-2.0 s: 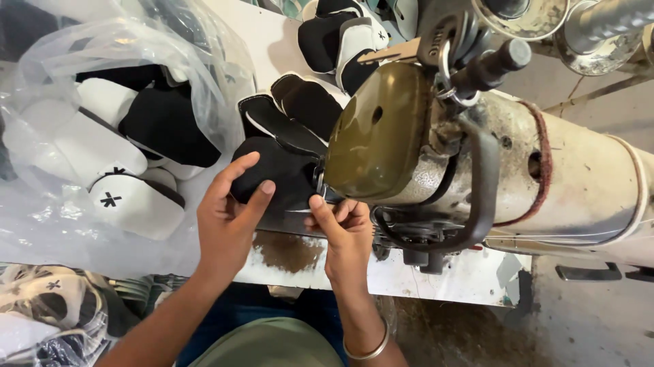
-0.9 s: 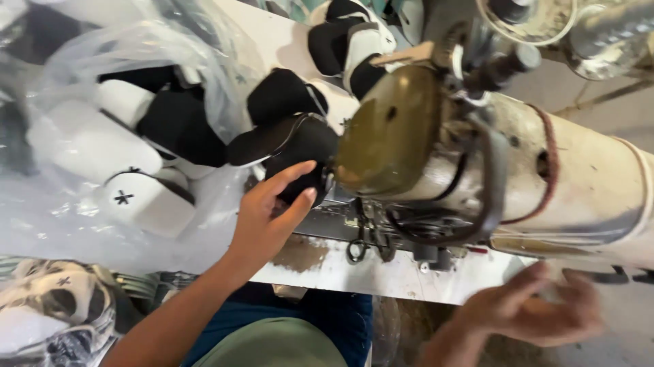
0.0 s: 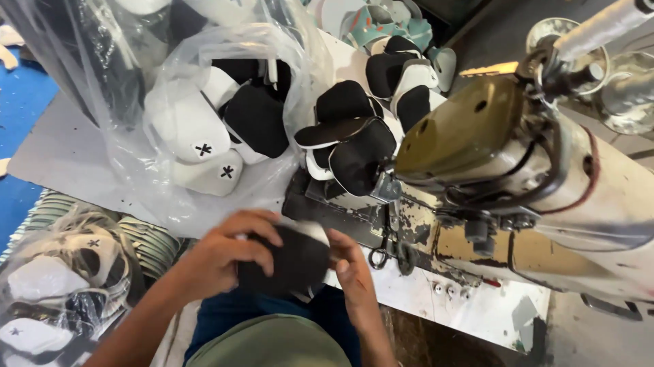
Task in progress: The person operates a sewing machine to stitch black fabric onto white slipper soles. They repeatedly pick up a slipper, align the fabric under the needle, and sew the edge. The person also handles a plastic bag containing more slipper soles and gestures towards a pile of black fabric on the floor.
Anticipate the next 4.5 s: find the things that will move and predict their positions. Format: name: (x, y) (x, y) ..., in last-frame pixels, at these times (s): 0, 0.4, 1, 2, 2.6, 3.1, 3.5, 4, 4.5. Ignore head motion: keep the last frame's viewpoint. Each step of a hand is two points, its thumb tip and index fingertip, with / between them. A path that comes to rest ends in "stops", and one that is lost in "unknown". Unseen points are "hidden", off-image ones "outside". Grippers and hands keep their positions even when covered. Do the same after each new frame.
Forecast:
black and white slipper piece: (284, 258) (316, 261) (304, 259) (330, 260) (362, 201) (364, 172) (366, 152) (345, 169) (349, 188)
left hand: (240, 272)/(267, 268) (285, 267)/(286, 236) (307, 267)/(312, 239) (334, 290)/(346, 251) (371, 231)/(374, 184) (368, 204)/(382, 160) (372, 189)/(380, 130) (334, 174)/(332, 156) (347, 224)/(347, 207)
right hand: (340, 257)/(331, 235) (338, 262)/(347, 241) (324, 287)/(328, 262) (355, 262)/(352, 251) (376, 217)/(389, 215) (372, 211)/(385, 215) (378, 198)/(389, 215) (376, 199)/(392, 215) (375, 204)/(392, 214)

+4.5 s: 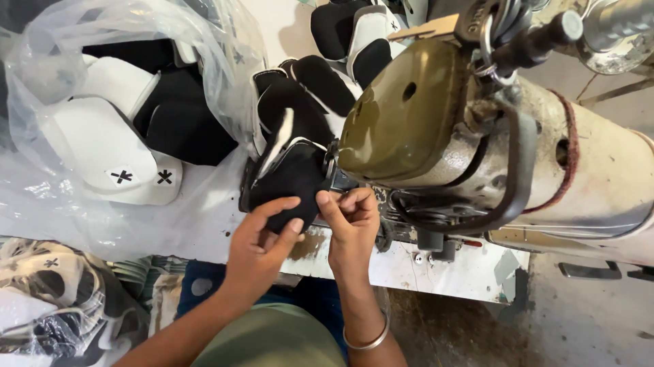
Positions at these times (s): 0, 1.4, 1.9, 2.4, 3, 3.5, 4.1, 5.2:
black and white slipper piece: (289, 186) (314, 109) stops
black and white slipper piece: (99, 146) (85, 179) (265, 252) (251, 254) (256, 259) (297, 217) (302, 166) (280, 132)
left hand: (297, 226)/(294, 205) (131, 193)/(64, 172) (226, 308)/(233, 305) (221, 275)/(225, 254) (267, 288)/(277, 266) (321, 250)/(317, 209) (310, 199)/(316, 150) (268, 154)/(258, 129)
right hand: (326, 197)/(346, 205) (342, 230)/(355, 216) (301, 235)/(291, 214) (291, 250)/(284, 235) (292, 289)/(293, 271) (330, 202)/(328, 193) (329, 191)/(349, 190) (330, 172)/(351, 184)

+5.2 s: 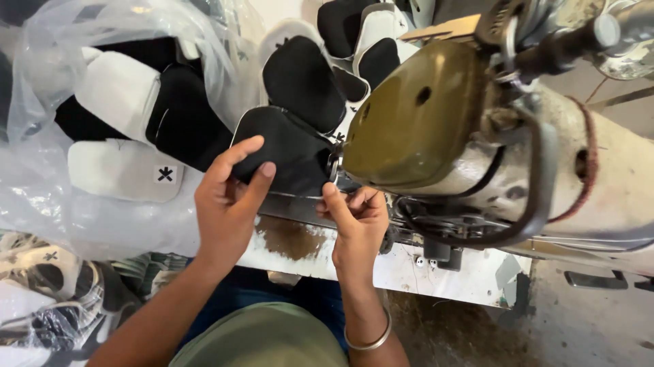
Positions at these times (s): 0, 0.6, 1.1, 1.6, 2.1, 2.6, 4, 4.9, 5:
black and white slipper piece: (283, 153) (294, 176) (310, 138) (321, 128) stops
black and white slipper piece: (126, 171) (126, 171) (126, 171) (122, 183) (261, 252) (276, 262) (302, 209) (295, 179) (294, 180)
left hand: (271, 174)/(261, 147) (308, 220)/(305, 196) (315, 179)/(319, 154) (127, 186)/(58, 164) (240, 311)/(246, 305) (256, 280)/(264, 245) (331, 239)/(315, 190) (303, 216)/(311, 164) (301, 216)/(311, 165)
right hand: (333, 190)/(354, 202) (334, 199)/(352, 206) (544, 262)/(566, 280) (438, 248)/(452, 252) (300, 242)/(272, 245) (306, 254)/(296, 261) (335, 188)/(356, 195) (323, 205)/(342, 206) (323, 208)/(342, 210)

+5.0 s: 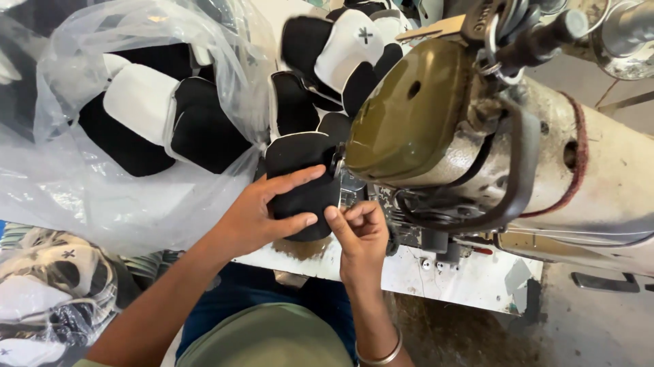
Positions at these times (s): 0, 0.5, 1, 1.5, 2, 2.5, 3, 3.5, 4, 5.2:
black and white slipper piece: (302, 186) (307, 157) (281, 159) (283, 185) (303, 166) (319, 141) (313, 134) stops
bunch of black and white slipper pieces: (380, 33) (380, 33) (380, 33) (380, 33) (380, 33) (380, 33) (380, 33) (339, 3) hidden hidden
left hand: (309, 220)/(319, 170) (309, 192)/(331, 140) (308, 193)/(295, 154) (289, 220)/(284, 194) (318, 210)/(315, 178) (309, 168)/(315, 137) (231, 215)/(232, 200) (238, 218)/(238, 209) (241, 224)/(240, 217) (206, 227)/(207, 225)
right hand: (331, 213)/(349, 215) (330, 206)/(347, 213) (334, 196)/(355, 206) (343, 192)/(358, 206) (342, 210)/(362, 214) (532, 264)/(548, 277) (379, 157)/(378, 150) (352, 60)/(366, 19) (383, 193)/(377, 206) (305, 200)/(310, 203)

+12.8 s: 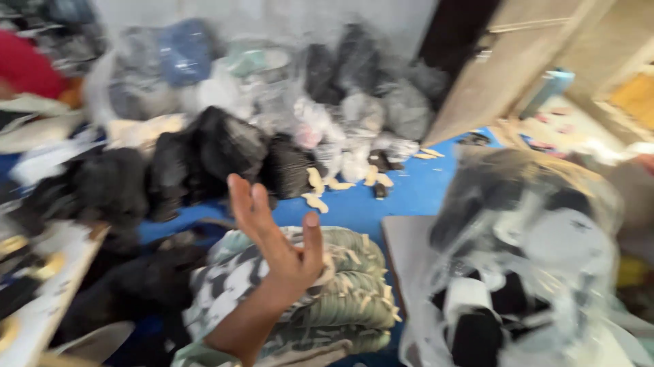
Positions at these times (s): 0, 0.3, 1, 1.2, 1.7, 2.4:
clear plastic bag of slipper pieces: (516, 260) (516, 260) (516, 260) (516, 260) (528, 267) (483, 247)
left hand: (307, 215)/(255, 188) (391, 266)/(350, 229) (477, 305)/(474, 273) (467, 303)/(469, 277) (468, 289)/(470, 269) (439, 290)/(447, 286)

